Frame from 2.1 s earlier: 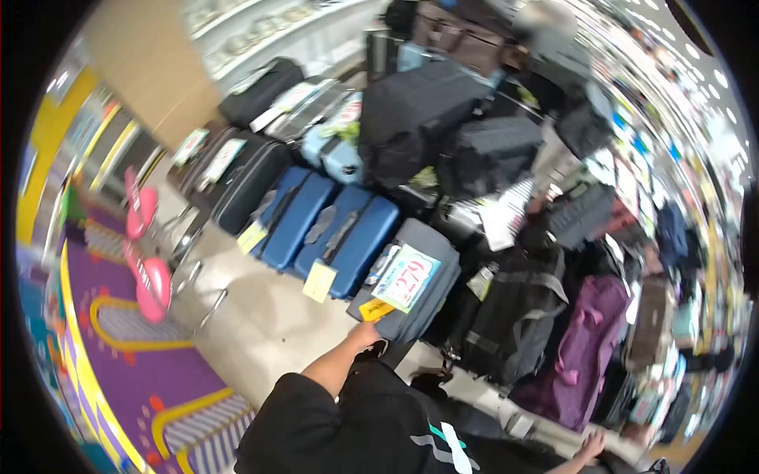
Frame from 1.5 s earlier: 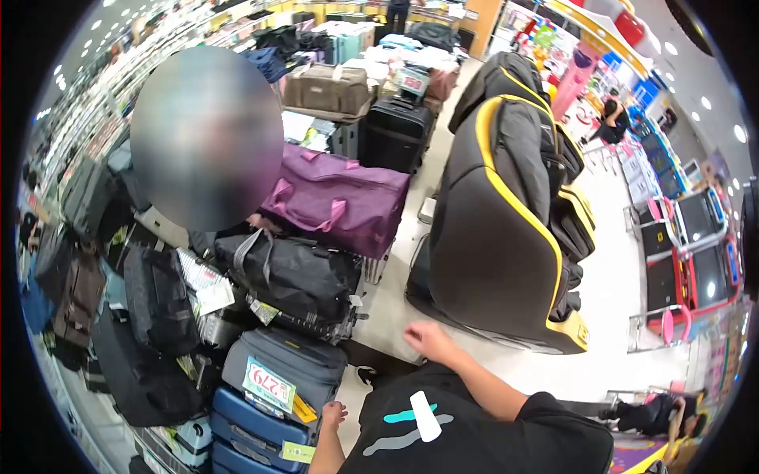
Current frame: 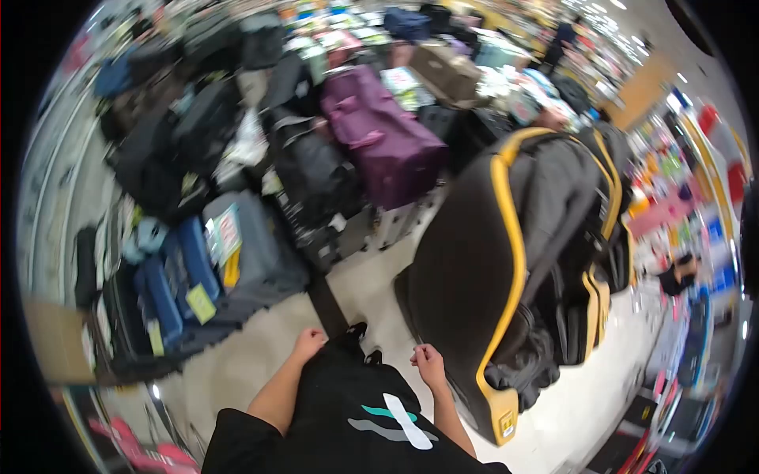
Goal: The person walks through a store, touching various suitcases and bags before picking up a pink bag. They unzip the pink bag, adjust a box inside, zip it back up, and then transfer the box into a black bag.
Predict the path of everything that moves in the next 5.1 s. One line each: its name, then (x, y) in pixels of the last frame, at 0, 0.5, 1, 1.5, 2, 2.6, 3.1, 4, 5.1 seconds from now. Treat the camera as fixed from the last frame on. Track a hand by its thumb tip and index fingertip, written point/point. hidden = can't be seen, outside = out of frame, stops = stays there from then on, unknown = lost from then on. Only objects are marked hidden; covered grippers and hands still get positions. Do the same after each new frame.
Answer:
left hand: (319, 336)/(321, 336) (306, 434)/(307, 436) (229, 459)/(233, 455) (208, 458)/(212, 457) (129, 442)/(131, 441) (100, 393)/(102, 392) (91, 380)/(92, 380) (78, 310)/(80, 310) (80, 237)/(82, 239)
right hand: (417, 349)/(414, 351) (321, 338)/(321, 343) (184, 360)/(186, 358) (123, 385)/(125, 383) (106, 382)/(108, 381) (97, 371)/(100, 370) (103, 379)/(104, 373) (78, 357)/(80, 359) (64, 245)/(65, 243)

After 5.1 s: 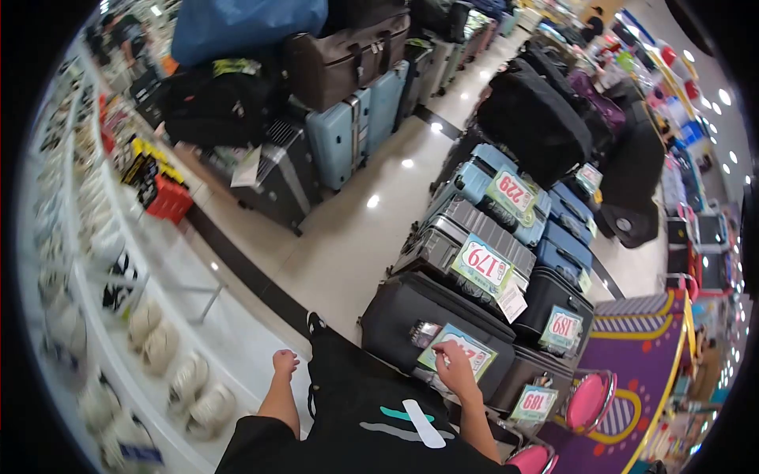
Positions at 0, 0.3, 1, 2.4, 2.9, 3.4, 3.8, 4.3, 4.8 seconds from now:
left hand: (289, 350)/(291, 350) (254, 279)/(257, 281) (281, 183)/(280, 188) (413, 58)/(414, 60) (437, 37)/(437, 39) (443, 36)/(443, 38) (460, 24)/(460, 27) (472, 16)/(471, 18) (493, 12)/(492, 14)
right hand: (442, 355)/(438, 349) (401, 310)/(403, 301) (425, 189)/(429, 188) (481, 43)/(480, 45) (479, 31)/(478, 33) (503, 28)/(502, 29) (508, 20)/(507, 21) (530, 23)/(530, 24) (542, 24)/(541, 24)

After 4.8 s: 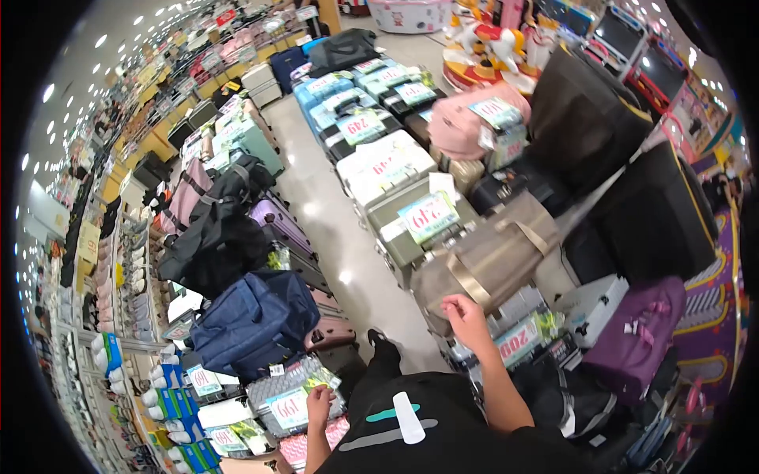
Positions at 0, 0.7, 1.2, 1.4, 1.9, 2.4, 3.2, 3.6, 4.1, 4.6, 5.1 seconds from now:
left hand: (326, 391)/(326, 389) (320, 366)/(324, 367) (264, 210)/(263, 216) (248, 150)/(248, 156) (250, 164)/(248, 170) (234, 141)/(235, 147) (234, 102)/(234, 106) (237, 92)/(236, 94) (268, 51)/(268, 52) (326, 36)/(327, 37) (348, 50)/(349, 50)
right hand: (447, 306)/(444, 301) (325, 208)/(327, 208) (343, 161)/(345, 163) (336, 146)/(338, 149) (304, 107)/(307, 107) (305, 82)/(308, 83) (279, 56)/(281, 57) (282, 55)/(283, 56) (309, 52)/(310, 53) (313, 42)/(314, 44) (300, 38)/(300, 40)

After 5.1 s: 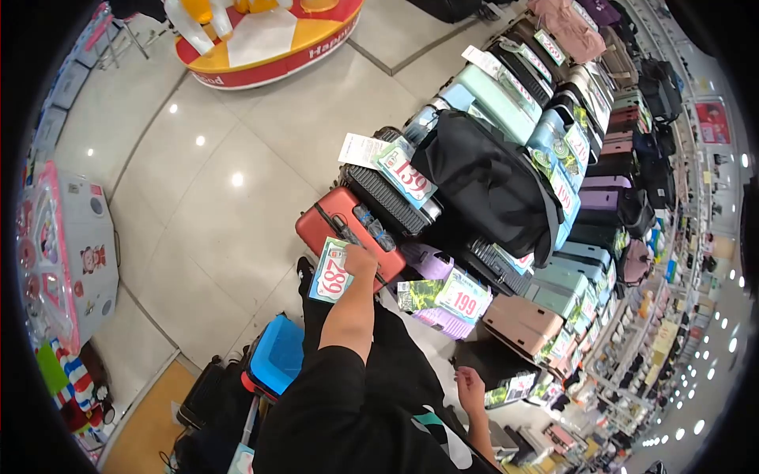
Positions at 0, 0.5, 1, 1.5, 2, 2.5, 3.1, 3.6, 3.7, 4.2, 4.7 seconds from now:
small red hard-shell suitcase: (350, 237) (335, 230) (287, 194) (251, 171) (237, 146) (238, 134) (252, 80) hidden hidden hidden hidden
left hand: (371, 245)/(352, 250) (353, 237)/(339, 238) (300, 195)/(287, 198) (254, 172)/(246, 172) (227, 151)/(223, 150) (220, 139)/(221, 148) (244, 76)/(239, 78) (314, 8)/(308, 15) outside outside outside
right hand: (460, 374)/(460, 370) (426, 376)/(426, 371) (403, 360)/(404, 354) (388, 292)/(388, 289) (412, 256)/(413, 256) (390, 157)/(393, 159) (401, 66)/(402, 70) (449, 26)/(449, 28) (472, 25)/(470, 27) (541, 2)/(540, 6) (571, 10)/(566, 21)

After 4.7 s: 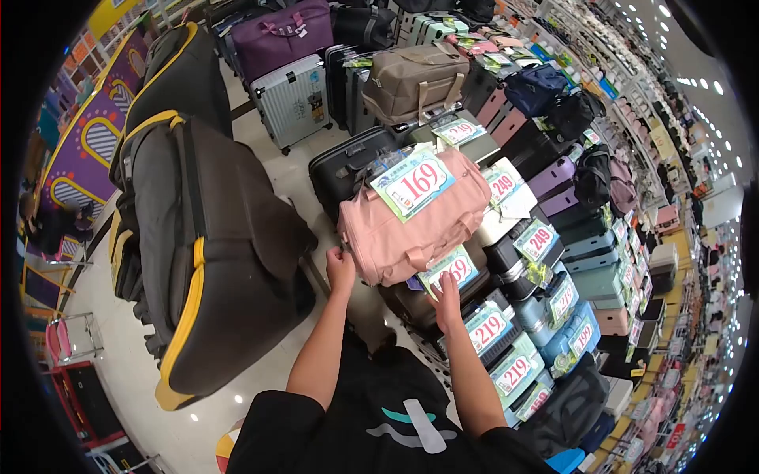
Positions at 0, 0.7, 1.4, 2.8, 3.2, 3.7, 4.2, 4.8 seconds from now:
pink duffel bag: (413, 213) (413, 213) (413, 213) (354, 157) (350, 154) (344, 147) (333, 120) (335, 120)
black soft-sided suitcase: (352, 166) (360, 145) (356, 144) (318, 101) (318, 101) (316, 96) (303, 90) hidden
left hand: (345, 251)/(339, 248) (339, 185)/(330, 181) (345, 190)/(335, 168) (300, 136)/(301, 122) (302, 138)/(301, 123) (292, 133)/(287, 122) (260, 139)/(256, 136) (246, 164)/(247, 166)
right hand: (445, 274)/(447, 272) (432, 257)/(426, 256) (424, 261)/(421, 262) (361, 200)/(362, 201) (358, 203)/(359, 203) (349, 199)/(352, 198) (341, 170)/(345, 171) (339, 167)/(346, 168)

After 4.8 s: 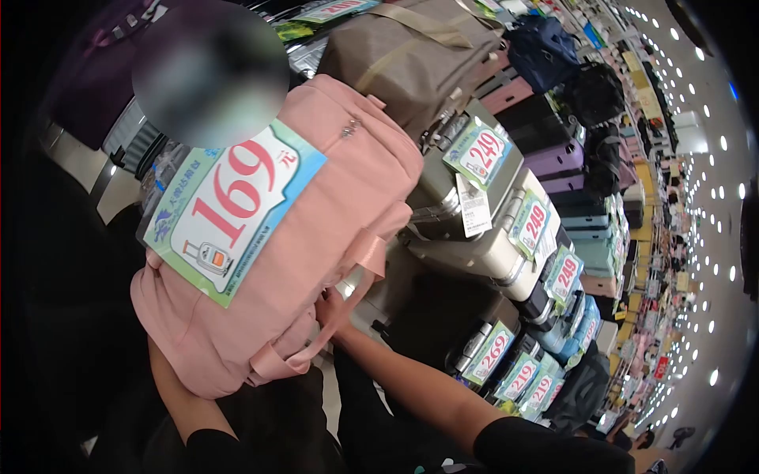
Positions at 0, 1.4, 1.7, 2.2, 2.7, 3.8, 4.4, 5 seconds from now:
pale yellow cartoon-print suitcase: (344, 288) (363, 294) stops
brown suitcase with 269 tag: (460, 335) (498, 353) (481, 355) (462, 358) (457, 358) (390, 311) (388, 301) (417, 319)
black ribbed suitcase with 219 tag: (512, 372) (489, 367) (488, 368) (480, 360) (478, 358) (426, 333) (411, 324) (391, 307)
left hand: (157, 291)/(159, 285) (474, 369)/(455, 346) (459, 373)/(435, 361) (442, 378)/(420, 365) (438, 378)/(418, 364) (373, 334)/(350, 299) (377, 321)/(344, 287) (501, 422)/(501, 408)
right hand: (310, 284)/(317, 269) (513, 388)/(523, 381) (509, 391)/(528, 379) (505, 382)/(524, 370) (498, 384)/(518, 371) (456, 373)/(481, 361) (467, 377)/(479, 367) (518, 429)/(521, 425)

